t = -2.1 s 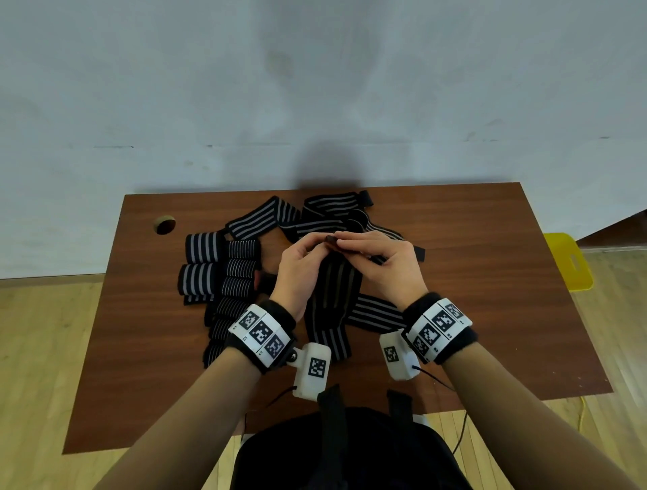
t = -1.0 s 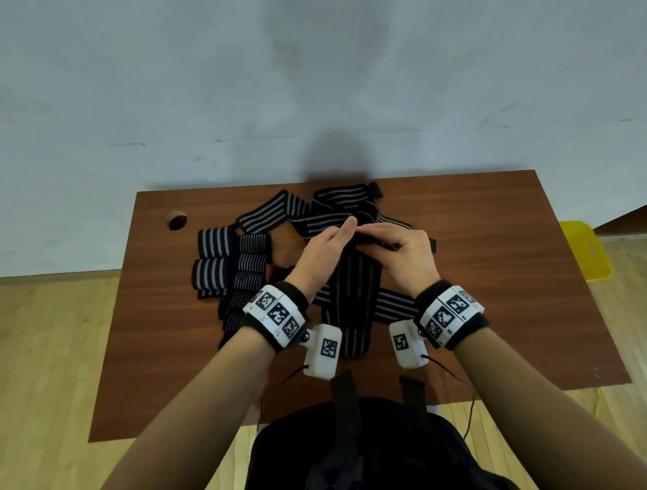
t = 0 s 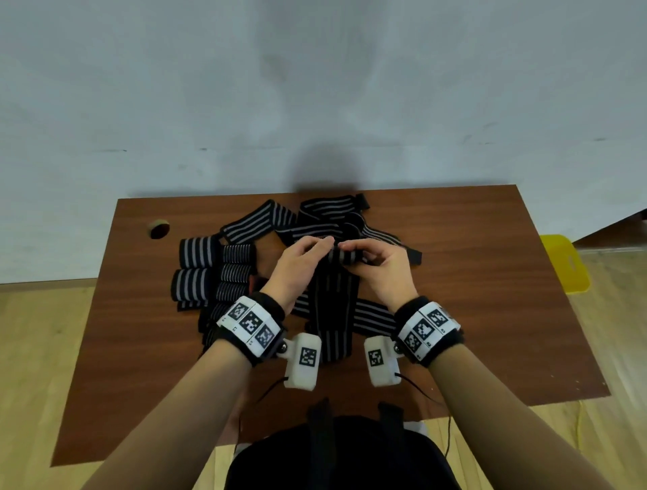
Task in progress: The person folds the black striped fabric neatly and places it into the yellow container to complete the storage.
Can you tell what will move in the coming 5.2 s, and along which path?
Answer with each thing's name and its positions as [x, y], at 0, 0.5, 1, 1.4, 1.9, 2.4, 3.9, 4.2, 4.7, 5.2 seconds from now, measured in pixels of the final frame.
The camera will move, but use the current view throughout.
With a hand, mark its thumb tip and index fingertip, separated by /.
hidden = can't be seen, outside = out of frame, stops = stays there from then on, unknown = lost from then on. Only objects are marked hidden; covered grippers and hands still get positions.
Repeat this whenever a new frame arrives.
black striped wrap: [337, 283] [337, 281] [333, 273] [337, 277] [333, 273] [332, 275] [329, 276] [332, 276] [330, 277] [326, 268]
left hand: [332, 233]/[337, 244] [331, 257]/[333, 247] [334, 265]/[328, 246] [335, 245]/[336, 252] [336, 254]/[329, 237] [329, 234]/[336, 252] [332, 289]/[329, 257] [317, 240]/[329, 250] [328, 259]/[329, 255] [322, 274]/[321, 248]
right hand: [345, 266]/[343, 249] [357, 251]/[351, 241] [341, 277]/[344, 248] [346, 274]/[343, 253] [348, 247]/[338, 251] [340, 276]/[339, 249] [338, 253]/[323, 260] [332, 260]/[331, 256] [332, 280]/[335, 250] [337, 273]/[338, 256]

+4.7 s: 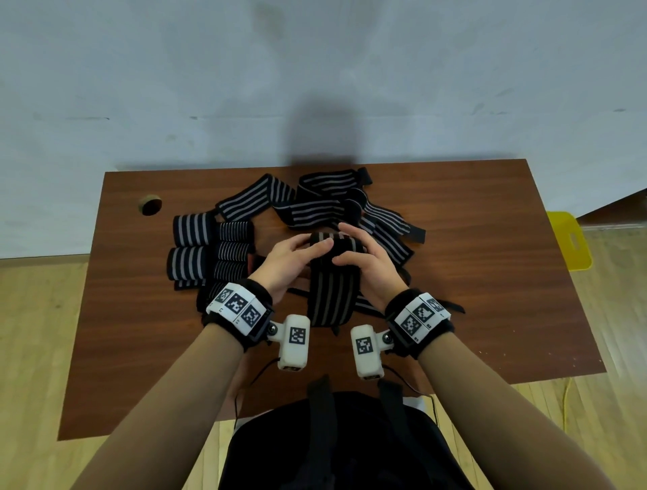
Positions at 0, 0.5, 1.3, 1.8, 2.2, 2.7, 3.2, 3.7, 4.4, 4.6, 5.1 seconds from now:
black striped wrap: [333, 259] [328, 249] [324, 258] [306, 261] [206, 274] [181, 298] stops
black striped wrap with reddish tab: [366, 306] [366, 306] [366, 306] [366, 306] [366, 306] [366, 306] [366, 306] [343, 279] [369, 250] [335, 244] [333, 178]
black striped wrap with gray tab: [384, 234] [384, 234] [384, 234] [384, 234] [384, 234] [384, 234] [384, 234] [384, 234] [384, 234] [355, 228] [342, 228]
left hand: [330, 239]/[331, 235] [323, 254]/[323, 228] [323, 256]/[319, 248] [303, 265]/[292, 248] [200, 276]/[197, 264] [179, 303]/[180, 292] [189, 264]/[183, 248] [306, 283]/[299, 298] [283, 245]/[288, 235] [262, 232]/[262, 223] [308, 219]/[316, 223]
right hand: [334, 261]/[337, 230] [339, 254]/[340, 235] [346, 248]/[341, 242] [317, 267]/[319, 255] [214, 273]/[227, 267] [202, 324]/[193, 297] [247, 285]/[245, 267] [329, 291]/[338, 279] [360, 236]/[367, 224] [353, 217]/[367, 194] [347, 205]/[347, 208]

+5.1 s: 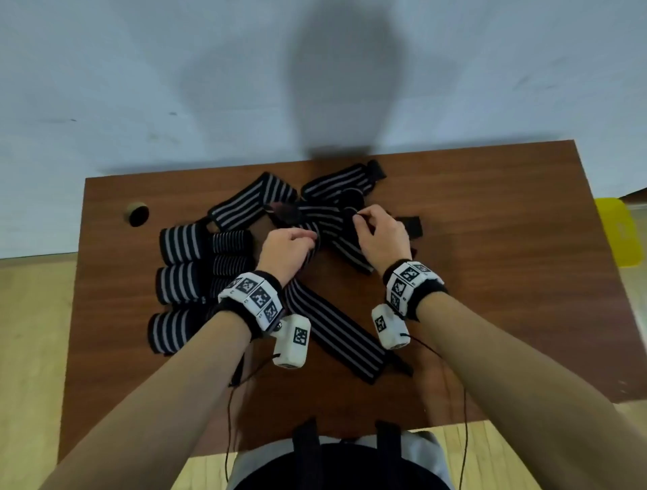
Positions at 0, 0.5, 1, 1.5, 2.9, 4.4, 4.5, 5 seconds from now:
black striped wrap with reddish tab: [315, 311] [339, 327] [343, 334] [321, 317] [363, 235] [302, 197] [298, 180] [333, 276]
black striped wrap: [266, 189] [270, 194] [267, 197] [269, 198] [303, 234] [299, 196] [295, 181] [333, 277]
black striped wrap with gray tab: [352, 240] [357, 247] [361, 258] [379, 245] [390, 304] stops
left hand: [310, 233]/[320, 238] [351, 212]/[341, 233] [339, 230]/[332, 262] [256, 228]/[260, 246] [296, 167]/[287, 106] [275, 137]/[277, 108] [272, 139]/[274, 112] [264, 235]/[246, 229]
right hand: [356, 216]/[357, 218] [344, 244]/[344, 219] [341, 254]/[345, 233] [407, 227]/[412, 218] [356, 134]/[362, 112] [330, 174]/[316, 174] [328, 197]/[321, 194] [369, 291]/[381, 275]

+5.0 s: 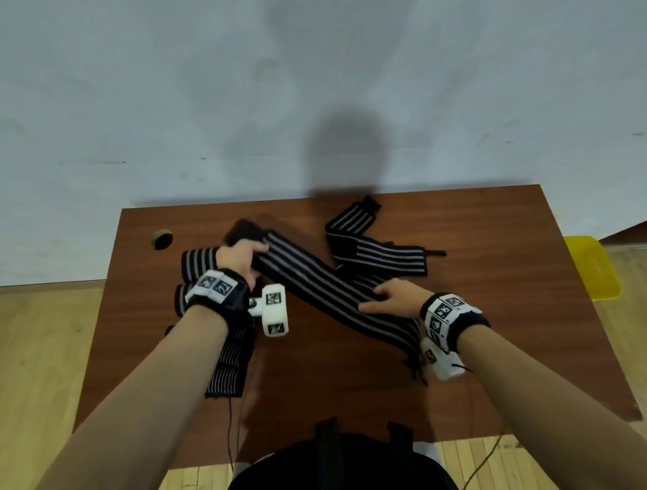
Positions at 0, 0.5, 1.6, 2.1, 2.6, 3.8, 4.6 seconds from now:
black striped wrap with reddish tab: [329, 290] [353, 315] [352, 320] [352, 320] [352, 320] hidden hidden
black striped wrap: [329, 293] [352, 313] [346, 343] stops
black striped wrap with gray tab: [364, 271] [358, 260] [336, 268] [353, 277] [356, 290] [378, 313] [382, 305]
black striped wrap with black tab: [351, 230] [347, 224] [363, 266] stops
left hand: [271, 254]/[257, 250] [290, 305]/[272, 293] [276, 251]/[273, 266] [281, 300]/[286, 286] [277, 297]/[280, 307] [264, 315]/[257, 302] [266, 305]/[264, 303]
right hand: [359, 303]/[371, 294] [349, 258]/[361, 228] [374, 290]/[380, 291] [396, 292]/[404, 294] [400, 294]/[404, 290] [476, 324]/[467, 313] [464, 310]/[472, 307]

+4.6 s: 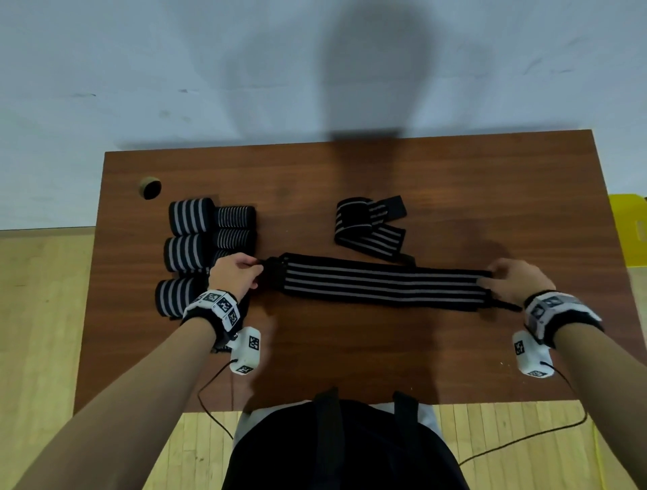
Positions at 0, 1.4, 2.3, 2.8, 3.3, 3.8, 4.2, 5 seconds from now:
black striped wrap with reddish tab: hidden [362, 288] [332, 231] [296, 202] [291, 208] [306, 223] [314, 218] [303, 187]
black striped wrap with gray tab: [379, 283] [361, 278] [392, 236] [341, 196] [311, 201] [320, 218] [327, 209] [313, 179]
left hand: [260, 264]/[258, 262] [279, 257]/[265, 246] [286, 115]/[314, 139] [298, 13]/[330, 42] [257, 65]/[322, 43] [295, 97]/[341, 106] [303, 115]/[345, 99] [304, 54]/[326, 66]
right hand: [478, 277]/[488, 274] [339, 234]/[339, 228] [405, 144]/[401, 138] [386, 23]/[389, 37] [331, 131]/[327, 110] [325, 150]/[334, 126] [354, 104]/[393, 66] [307, 151]/[317, 129]

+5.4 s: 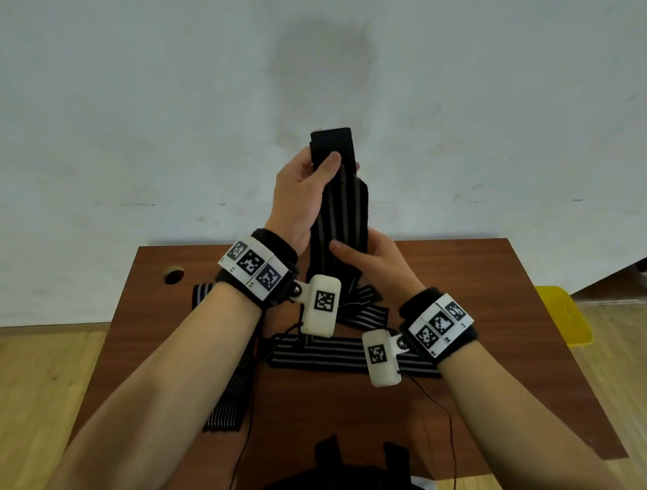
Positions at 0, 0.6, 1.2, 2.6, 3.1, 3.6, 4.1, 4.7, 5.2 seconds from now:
black striped wrap with reddish tab: [337, 227] [351, 250] [350, 267] [354, 292] [349, 237] [343, 217] [336, 250] [343, 272] [353, 277]
black striped wrap with gray tab: [344, 222] [357, 246] [355, 263] [358, 289] [355, 234] [348, 214] [341, 247] [347, 269] [357, 274]
left hand: [335, 161]/[343, 161] [352, 202]/[357, 194] [348, 228]/[361, 212] [374, 228]/[371, 243] [367, 196]/[352, 163] [353, 184]/[335, 153] [358, 221]/[345, 194] [359, 223]/[359, 222] [362, 223]/[368, 235]
right hand: [334, 245]/[331, 237] [369, 206]/[360, 215] [361, 221]/[354, 199] [365, 250]/[369, 234] [340, 253]/[347, 227] [340, 244]/[345, 220] [364, 219]/[365, 200] [365, 241]/[363, 219] [374, 251]/[367, 229]

